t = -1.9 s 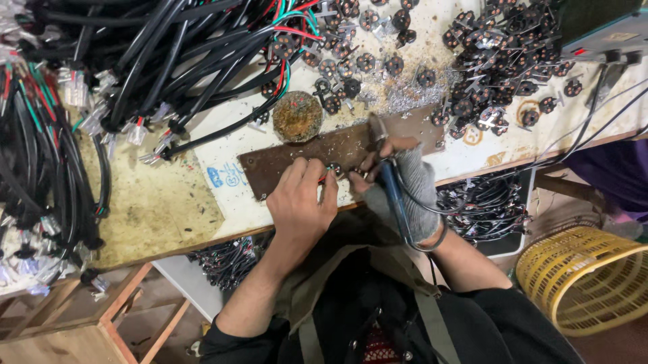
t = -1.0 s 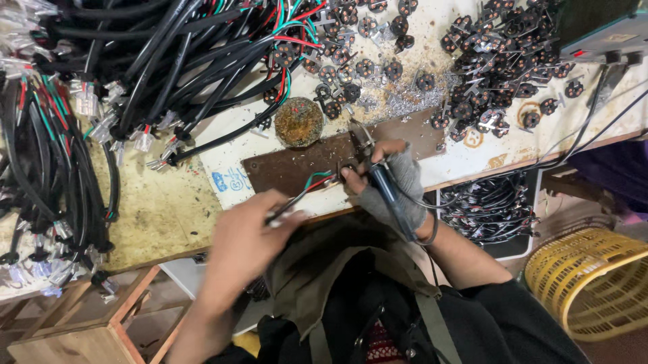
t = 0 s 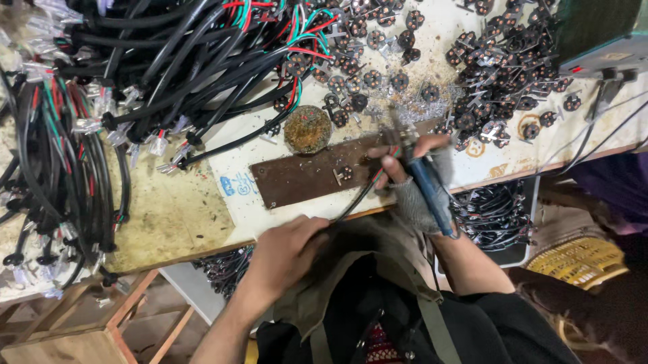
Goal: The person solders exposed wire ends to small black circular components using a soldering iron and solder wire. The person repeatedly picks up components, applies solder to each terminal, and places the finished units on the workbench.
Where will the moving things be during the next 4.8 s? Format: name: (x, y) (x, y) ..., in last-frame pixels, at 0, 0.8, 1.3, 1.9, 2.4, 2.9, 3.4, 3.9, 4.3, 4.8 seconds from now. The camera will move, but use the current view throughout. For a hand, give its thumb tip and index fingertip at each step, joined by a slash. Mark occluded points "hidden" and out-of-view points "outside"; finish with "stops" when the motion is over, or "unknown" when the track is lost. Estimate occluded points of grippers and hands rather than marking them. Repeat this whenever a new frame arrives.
blue-handled soldering iron: (423, 176) (406, 184) (401, 187) (378, 197) (414, 217) (396, 223) (394, 229) stops
black cable with red and green wires: (342, 215) (331, 199) (319, 209) (292, 173) (322, 199) (321, 197) (322, 198) (327, 195) stops
left hand: (309, 238)/(313, 226) (344, 191)/(343, 186) (342, 189)/(337, 182) (315, 157)/(306, 159) (344, 186)/(338, 183) (341, 187)/(336, 184) (342, 187)/(337, 182) (342, 188)/(333, 185) stops
right hand: (384, 168)/(408, 155) (365, 181)/(399, 164) (357, 180)/(393, 163) (343, 187)/(368, 172) (386, 201)/(394, 196) (376, 204)/(382, 200) (371, 211)/(378, 212) (381, 210)/(384, 204) (376, 211)/(380, 210) (376, 213)/(381, 213)

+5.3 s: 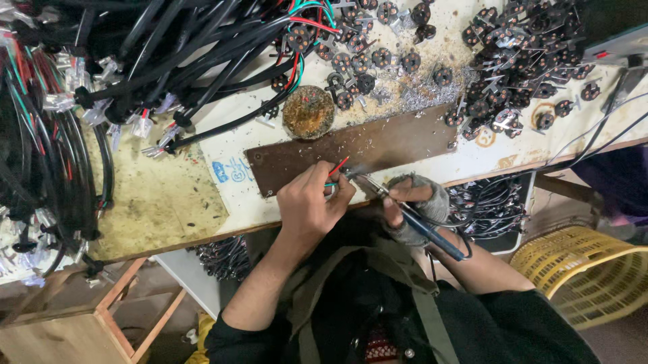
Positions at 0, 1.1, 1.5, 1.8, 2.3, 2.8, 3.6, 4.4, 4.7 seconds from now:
blue-handled soldering iron: (411, 216) (403, 217) (410, 212) (413, 211) (382, 203) (378, 200) (384, 185) (394, 179) (396, 179)
black cable with red and green wires: (328, 187) (328, 186) (328, 188) (329, 187) (329, 188) (328, 188) (328, 189) (316, 192) (329, 194)
left hand: (346, 178)/(334, 180) (347, 178)/(335, 177) (347, 178)/(336, 178) (346, 179)/(336, 179) (347, 180)/(336, 178) (347, 179)/(335, 179) (345, 180)/(333, 177) (342, 179)/(338, 171) (346, 177)/(344, 170)
right hand: (385, 202)/(389, 201) (381, 203)/(388, 193) (388, 191)/(394, 200) (392, 191)/(401, 185) (374, 203)/(363, 197) (372, 208)/(353, 203) (350, 168)/(375, 159) (359, 168)/(390, 157) (359, 170)/(390, 154)

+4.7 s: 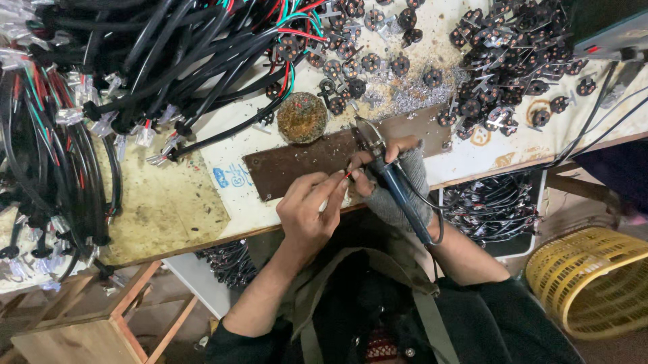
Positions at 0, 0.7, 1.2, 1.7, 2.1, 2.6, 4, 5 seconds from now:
blue-handled soldering iron: (392, 182) (392, 178) (395, 177) (381, 193) (379, 198) (383, 192) (410, 215) (404, 216)
black cable with red and green wires: (326, 197) (319, 201) (293, 170) (313, 199) (319, 205) (332, 183) (330, 190) (331, 191)
small black circular component: (351, 176) (349, 180) (316, 154) (340, 175) stops
left hand: (342, 181)/(340, 173) (340, 180)/(339, 178) (306, 150)/(302, 158) (331, 177)/(327, 181) (344, 188)/(343, 186) (340, 182)/(332, 183) stops
right hand: (357, 174)/(385, 157) (354, 175)/(384, 156) (356, 173)/(392, 153) (347, 192)/(378, 175) (350, 193)/(372, 175) (352, 189)/(372, 166) (380, 195)/(385, 195) (377, 198)/(383, 198)

